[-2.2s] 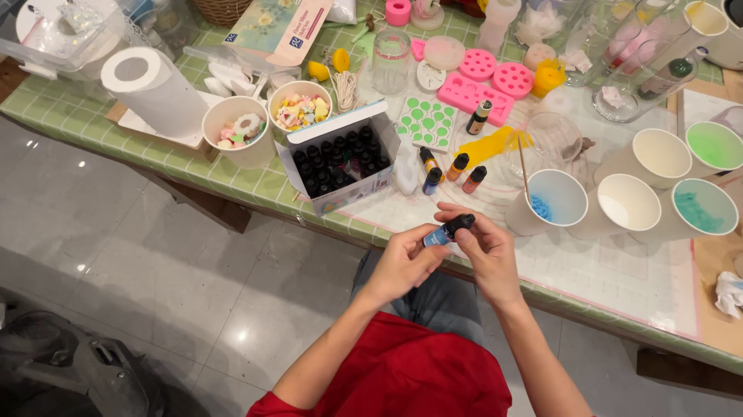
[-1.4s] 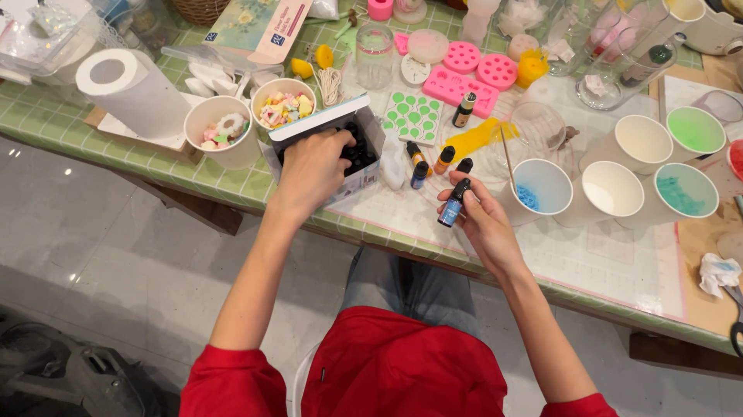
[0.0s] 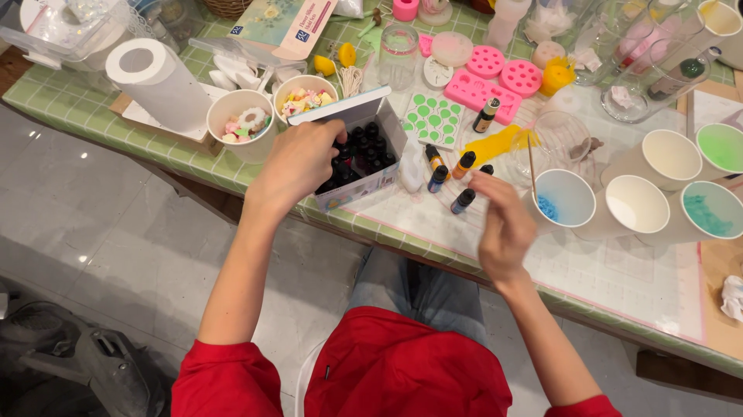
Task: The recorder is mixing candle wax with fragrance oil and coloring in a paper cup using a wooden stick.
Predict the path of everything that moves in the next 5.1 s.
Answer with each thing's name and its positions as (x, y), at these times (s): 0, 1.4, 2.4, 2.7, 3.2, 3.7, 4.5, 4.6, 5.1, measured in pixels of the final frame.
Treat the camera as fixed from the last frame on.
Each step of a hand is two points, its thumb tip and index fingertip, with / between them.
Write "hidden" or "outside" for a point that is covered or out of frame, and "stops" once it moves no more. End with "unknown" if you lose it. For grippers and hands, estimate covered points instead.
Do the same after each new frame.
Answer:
open cardboard box of dye bottles: (352, 156) (365, 175) (352, 167) (352, 165) stops
small black bottle cap: hidden hidden hidden hidden hidden hidden (311, 144) (310, 138) (301, 129)
left hand: (333, 153)/(337, 143) (347, 192)/(355, 189) (325, 178)/(319, 164) (316, 179)/(313, 167) (320, 152)/(301, 150) (312, 160)/(308, 157) (311, 139)/(306, 134) (310, 134)/(306, 134) (295, 128)/(306, 126)
right hand: (498, 195)/(486, 181) (410, 228)/(384, 192) (393, 224)/(362, 187) stops

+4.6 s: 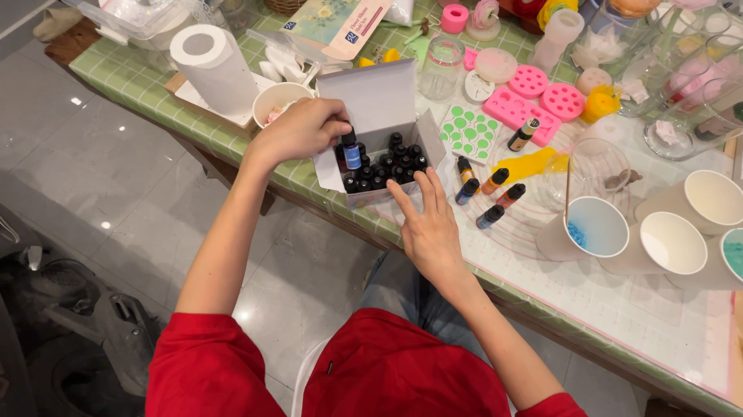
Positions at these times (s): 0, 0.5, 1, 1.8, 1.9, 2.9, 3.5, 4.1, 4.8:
open cardboard box of dye bottles: (381, 162) (380, 162) (355, 160) stops
dark blue dye dropper bottle: (351, 151) (346, 142) (429, 198) (656, 347) (661, 346) (710, 355) (665, 356) (672, 355) (694, 376)
small black bottle cap: (347, 134) (341, 124) (439, 173) (709, 366) (713, 368) outside (702, 361) (719, 361) (735, 383)
left hand: (348, 130)/(343, 130) (336, 123)/(346, 122) (430, 164)/(451, 168) (653, 353)/(664, 341) (653, 346)/(652, 341) (726, 372)/(736, 350) (681, 376)/(657, 379) (684, 374)/(662, 363) (686, 395)/(675, 365)
right hand: (413, 223)/(391, 183) (414, 225)/(390, 182) (459, 225)/(464, 194) (678, 354)/(678, 347) (685, 358)/(689, 354) outside/(739, 347) (702, 351)/(690, 352) (730, 363)/(725, 347) outside

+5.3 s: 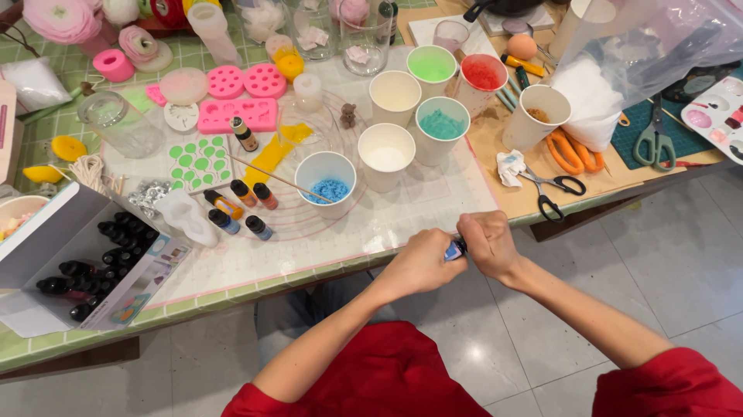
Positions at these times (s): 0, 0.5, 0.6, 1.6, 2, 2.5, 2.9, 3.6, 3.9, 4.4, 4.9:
dark blue dye dropper bottle: (454, 249) (454, 242) (441, 235) (440, 229) (442, 218) (447, 200) (479, 203) (508, 195) (516, 204) stops
small black bottle cap: (462, 244) (459, 227) (458, 222) (504, 162) (487, 191) (450, 191) stops
black-handled scissors: (543, 186) (543, 186) (543, 186) (543, 186) (543, 186) (543, 186) (550, 187) (583, 219) (564, 234) (559, 228) (557, 235)
left hand: (459, 261)/(448, 263) (478, 265)/(453, 268) (461, 251)/(438, 254) (466, 248)/(442, 250) (467, 239)/(449, 245) (461, 219)/(462, 211) (487, 216)/(493, 210) (517, 206)/(520, 198) (521, 211)/(523, 199) stops
right hand: (464, 220)/(474, 242) (461, 226)/(474, 226) (460, 227)/(463, 221) (513, 174)/(504, 153) (493, 194)/(487, 181) (511, 201)/(515, 182) (552, 217)/(565, 186) (588, 235)/(580, 218) (538, 243)/(563, 242) (533, 244)/(581, 254) (535, 250)/(584, 265)

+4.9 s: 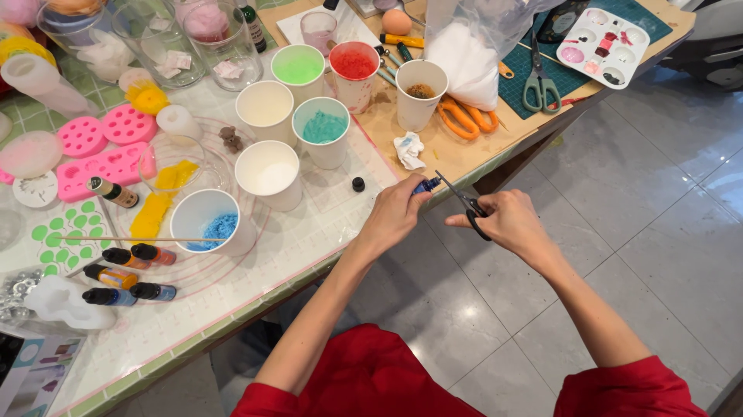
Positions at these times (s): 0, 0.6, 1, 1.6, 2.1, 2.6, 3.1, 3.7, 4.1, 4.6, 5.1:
dark blue dye dropper bottle: (425, 186) (429, 185) (430, 186) (392, 126) (392, 125) (392, 126) (391, 126) (188, 166) (120, 259) (155, 259) (169, 260)
black-handled scissors: (464, 203) (463, 199) (462, 201) (465, 150) (462, 171) stops
paper cup of blue wax: (208, 221) (208, 221) (208, 221) (208, 221) (208, 221) (208, 221) (208, 221) (208, 221) (193, 257) (191, 278) (185, 281)
left hand: (427, 194)/(425, 182) (430, 195)/(429, 184) (428, 195)/(431, 183) (402, 126)/(399, 116) (410, 122)/(395, 129) (404, 117)/(390, 129) (404, 121)/(393, 133) (154, 167)/(184, 154) (100, 257)/(129, 247) (178, 255)/(162, 256) (191, 256)/(171, 263)
right hand: (449, 223)/(496, 225) (447, 219)/(483, 223) (448, 216)/(484, 224) (457, 178)/(486, 161) (420, 166)/(424, 144) (408, 180)/(406, 169) (407, 179)/(406, 170) (310, 262)/(304, 225) (229, 282)/(250, 210) (224, 298)/(227, 242) (216, 303)/(219, 245)

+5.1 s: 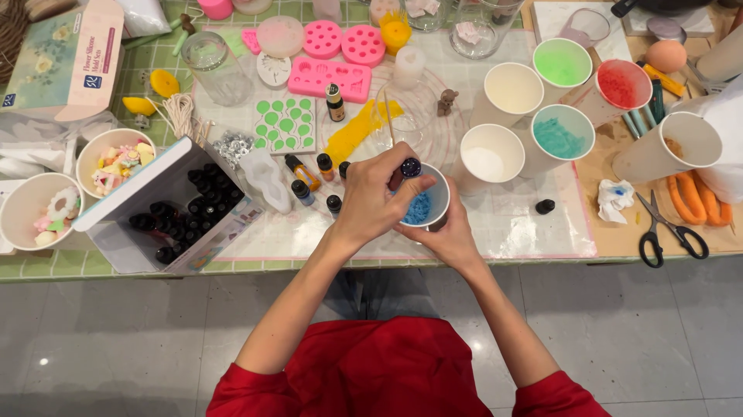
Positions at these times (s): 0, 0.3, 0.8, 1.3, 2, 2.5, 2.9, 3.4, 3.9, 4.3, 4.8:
dark blue dye dropper bottle: (407, 171) (411, 175) (418, 180) (414, 180) (416, 185) (336, 180) (285, 227) (292, 222) stops
paper cup of blue wax: (421, 198) (423, 201) (424, 205) (423, 208) (422, 211) (423, 201) (417, 214) (412, 235) (419, 240) (419, 235) (418, 235)
thin wooden stirring stick: (389, 123) (389, 123) (389, 123) (389, 123) (389, 123) (389, 123) (389, 123) (389, 123) (387, 180) (385, 224) (394, 241)
left hand: (432, 178)/(407, 175) (437, 182)/(412, 177) (441, 188)/(417, 182) (440, 192)/(414, 181) (437, 199)/(415, 187) (351, 202)/(328, 175) (297, 233)/(281, 219) (359, 236)/(331, 209) (412, 245)/(406, 241) (377, 229)/(377, 228) (384, 245)/(384, 245)

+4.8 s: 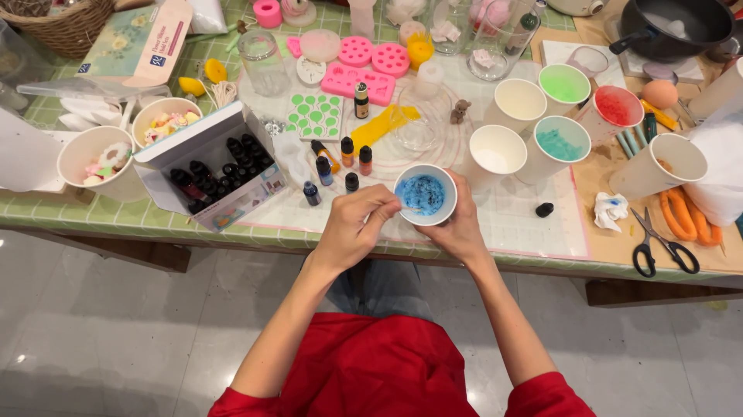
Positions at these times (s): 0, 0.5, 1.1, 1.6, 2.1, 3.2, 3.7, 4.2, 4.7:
thin wooden stirring stick: (403, 207) (410, 204) (412, 202) (411, 182) (405, 191) (419, 202) (415, 195) (423, 190) (432, 189)
left hand: (394, 206)/(394, 206) (402, 205)/(400, 207) (404, 198)/(401, 199) (402, 195)/(399, 192) (402, 196)/(399, 196) (405, 203)/(404, 199) (410, 193)/(408, 190) (418, 189)/(411, 190) (426, 189)/(418, 188)

